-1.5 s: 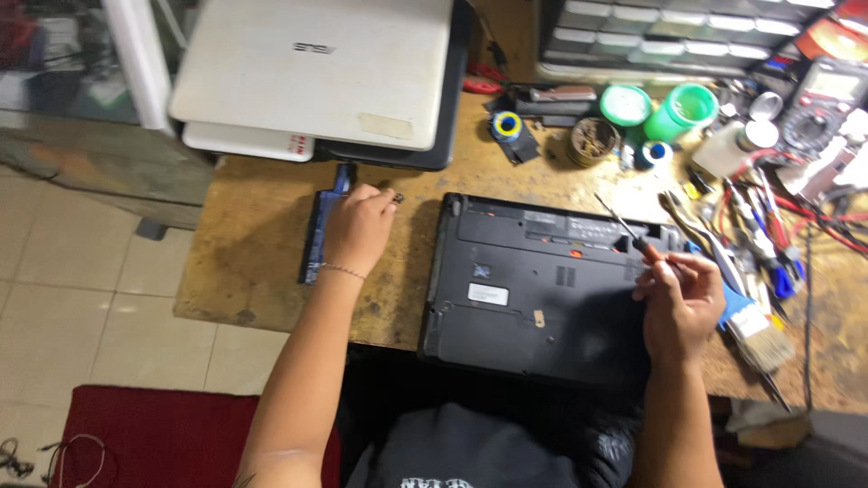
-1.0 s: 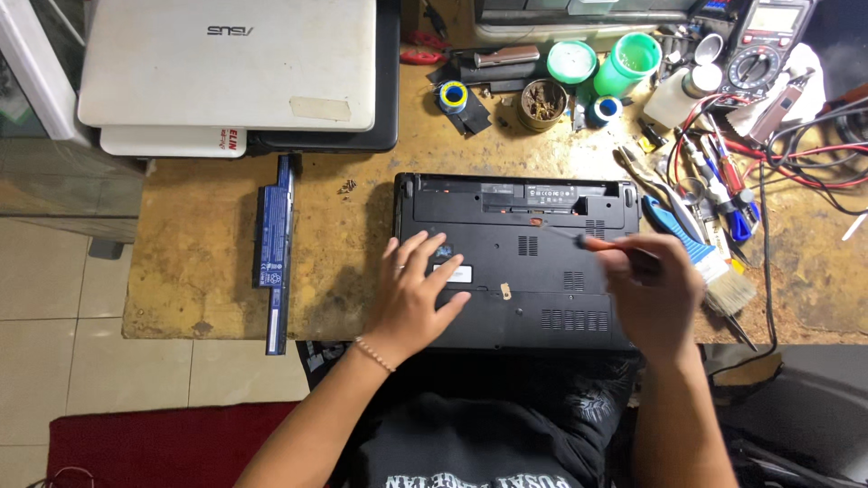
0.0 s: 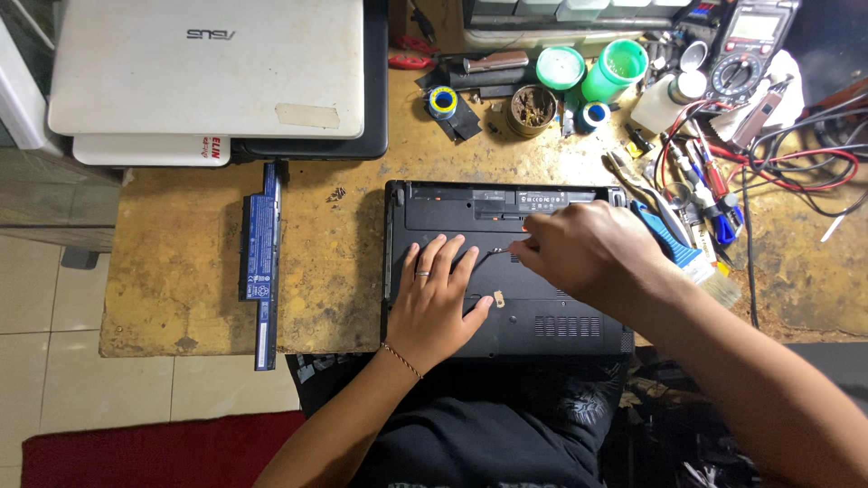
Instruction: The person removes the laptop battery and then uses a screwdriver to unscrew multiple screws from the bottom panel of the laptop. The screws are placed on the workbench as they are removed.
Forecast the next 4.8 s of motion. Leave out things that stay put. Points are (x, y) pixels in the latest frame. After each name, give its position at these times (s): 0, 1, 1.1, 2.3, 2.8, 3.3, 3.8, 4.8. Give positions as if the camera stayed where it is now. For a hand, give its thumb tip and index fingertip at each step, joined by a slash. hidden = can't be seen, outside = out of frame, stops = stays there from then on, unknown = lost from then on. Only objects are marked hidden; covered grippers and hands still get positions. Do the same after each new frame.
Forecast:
screwdriver with orange and black handle: (517, 248) (502, 258) (503, 255) (507, 254) (513, 254) (510, 265) (511, 255) (551, 244)
left hand: (485, 300)/(475, 249) (482, 290)/(469, 242) (484, 278)/(474, 231) (502, 253)/(507, 244) (477, 255)/(491, 228) (480, 263)/(484, 250) (481, 262)/(485, 250) (484, 256)/(485, 252)
right hand: (522, 240)/(552, 244) (497, 260)/(490, 239) (503, 256)/(489, 228) (500, 261)/(506, 229) (527, 265)/(507, 221) (524, 268)/(503, 225) (527, 255)/(512, 229) (569, 256)/(569, 235)

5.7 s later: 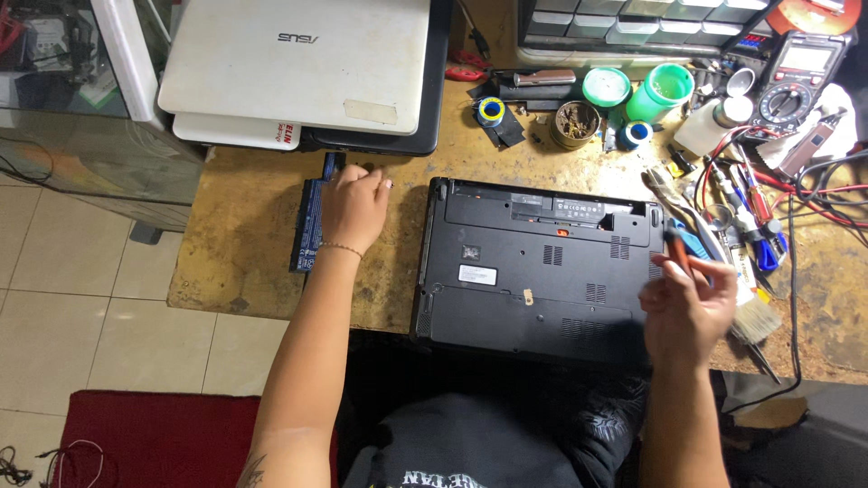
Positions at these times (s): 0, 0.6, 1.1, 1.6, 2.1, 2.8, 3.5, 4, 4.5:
screwdriver with orange and black handle: (675, 247) (730, 295) (693, 318) (684, 304) (620, 312) (459, 288) hidden hidden hidden
left hand: (385, 183)/(381, 179) (388, 188)/(383, 191) (443, 204)/(433, 181) (492, 293)/(493, 265) (512, 335)/(509, 291) (436, 310)/(422, 283) (433, 314)/(419, 277) (428, 316)/(416, 267) (422, 297)/(425, 292)
right hand: (667, 266)/(692, 263) (709, 313)/(738, 320) (686, 315)/(701, 309) (677, 307)/(693, 300) (632, 332)/(639, 307) (464, 288)/(477, 278) (440, 287)/(448, 291) (439, 284)/(442, 294) (423, 318)/(402, 289)

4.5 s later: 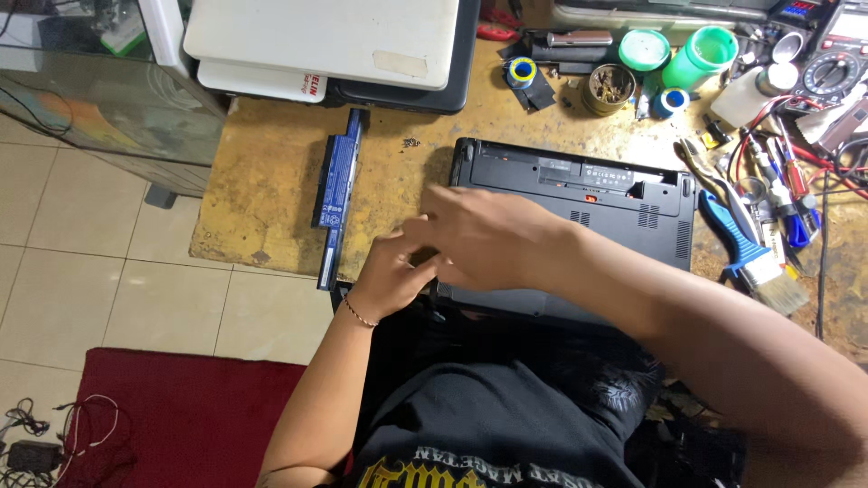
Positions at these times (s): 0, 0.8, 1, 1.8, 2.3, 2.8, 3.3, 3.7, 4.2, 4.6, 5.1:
screwdriver with orange and black handle: hidden hidden hidden hidden hidden (492, 233) (492, 233) (468, 242) (461, 243) stops
left hand: (444, 255)/(448, 250) (447, 242)/(434, 246) (443, 237)/(437, 234) (440, 266)/(435, 246) (443, 264)/(447, 245) (420, 207)/(423, 210) (409, 173)/(410, 177) (409, 162)/(408, 163) (419, 184)/(426, 178) (449, 264)/(451, 235) (453, 267)/(453, 248)
right hand: (447, 272)/(427, 242) (438, 243)/(449, 223) (436, 262)/(433, 223) (453, 258)/(422, 222) (462, 240)/(454, 216) (498, 228)/(508, 217) (496, 233)/(501, 222) (492, 238)/(497, 238) (462, 235)/(468, 218) (471, 257)/(446, 219) (480, 253)/(460, 221)

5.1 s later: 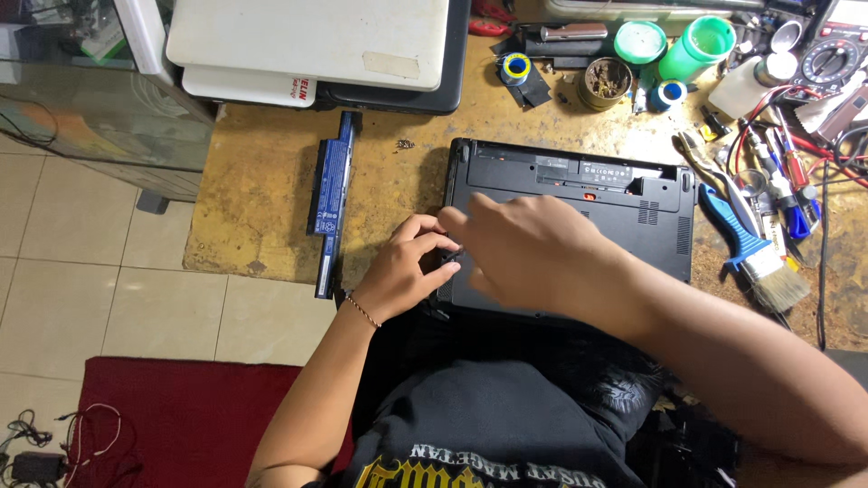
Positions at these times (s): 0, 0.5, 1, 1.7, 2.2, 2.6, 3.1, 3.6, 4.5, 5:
screwdriver with orange and black handle: (460, 252) (460, 252) (464, 254) (469, 248) (481, 241) (548, 225) (605, 262) (613, 262) (565, 259) (567, 263)
left hand: (452, 270)/(451, 251) (455, 267)/(454, 250) (455, 265)/(456, 253) (450, 263)/(455, 252) (453, 259)/(454, 253) (410, 164)/(409, 169) (411, 153)/(403, 142) (532, 265)/(534, 247) (535, 277)/(538, 261) (539, 283)/(539, 259)
right hand: (479, 259)/(459, 226) (485, 258)/(454, 217) (478, 262)/(463, 223) (483, 251)/(462, 221) (487, 243)/(482, 219) (566, 249)/(576, 223) (607, 266)/(632, 261) (616, 266)/(635, 256) (582, 275)/(593, 270) (593, 262)/(598, 268)

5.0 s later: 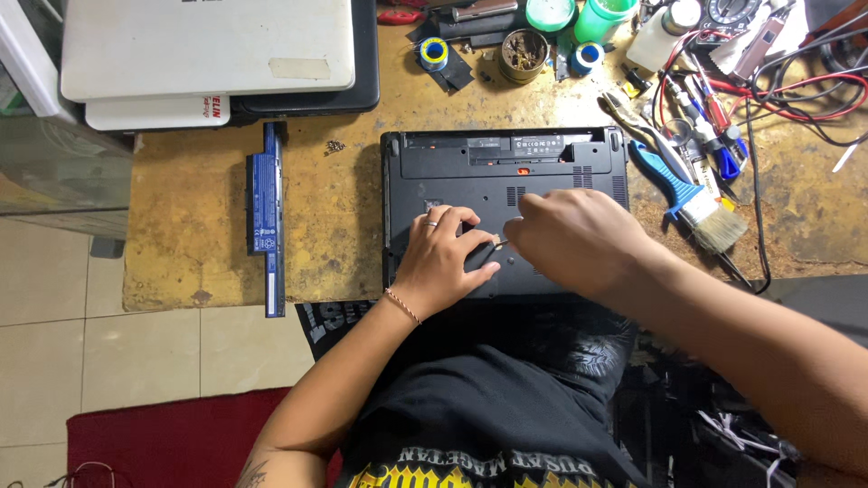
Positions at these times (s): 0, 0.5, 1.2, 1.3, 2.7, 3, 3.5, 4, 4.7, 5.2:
screwdriver with orange and black handle: (506, 243) (497, 242) (508, 241) (512, 239) (518, 241) (518, 239) (528, 239) (573, 227) (614, 238) (581, 239)
left hand: (489, 267)/(485, 243) (490, 267)/(485, 240) (487, 265)/(484, 240) (487, 264)/(484, 239) (489, 253)/(491, 243) (491, 253)/(493, 244) (492, 254)/(493, 245) (503, 247)/(495, 243) (395, 163)/(394, 170) (344, 152)/(337, 154)
right hand: (529, 237)/(536, 243) (504, 249)/(494, 231) (525, 242)/(519, 231) (528, 252)/(515, 224) (528, 243)/(527, 230) (543, 255)/(520, 229) (535, 239)/(547, 234) (581, 238)/(600, 220) (620, 243)/(644, 228) (605, 246)/(606, 246)

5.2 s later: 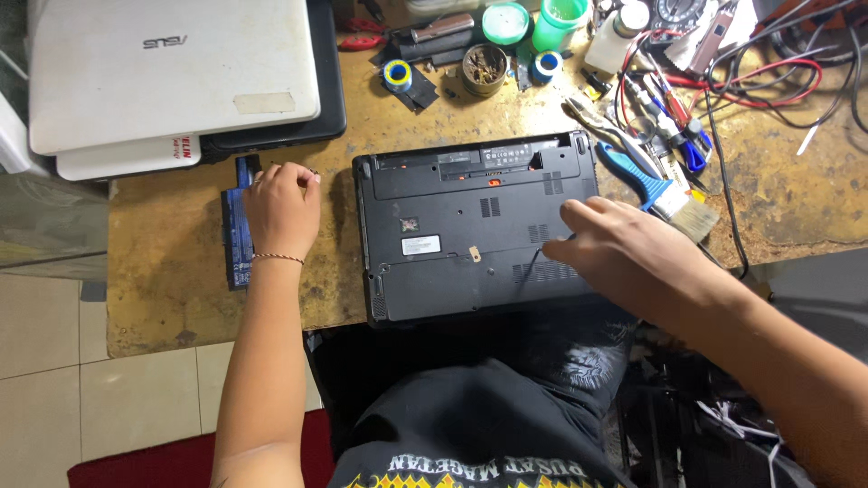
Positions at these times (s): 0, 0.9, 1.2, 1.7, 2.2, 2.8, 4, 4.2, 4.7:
screwdriver with orange and black handle: (551, 245) (562, 241) (562, 233) (568, 236) (565, 236) (564, 237) (655, 230) (649, 228) (638, 229)
left hand: (315, 179)/(308, 182) (333, 173)/(333, 173) (484, 234)/(483, 223) (525, 258)/(527, 240) (528, 257)/(529, 244) (529, 260)/(531, 245) stops
right hand: (574, 251)/(575, 250) (589, 254)/(561, 219) (582, 264)/(564, 218) (572, 253)/(578, 231) (576, 244)/(576, 224) (576, 236)/(580, 228) (663, 231)/(684, 218) (653, 233)/(671, 218) (652, 222)/(673, 227)

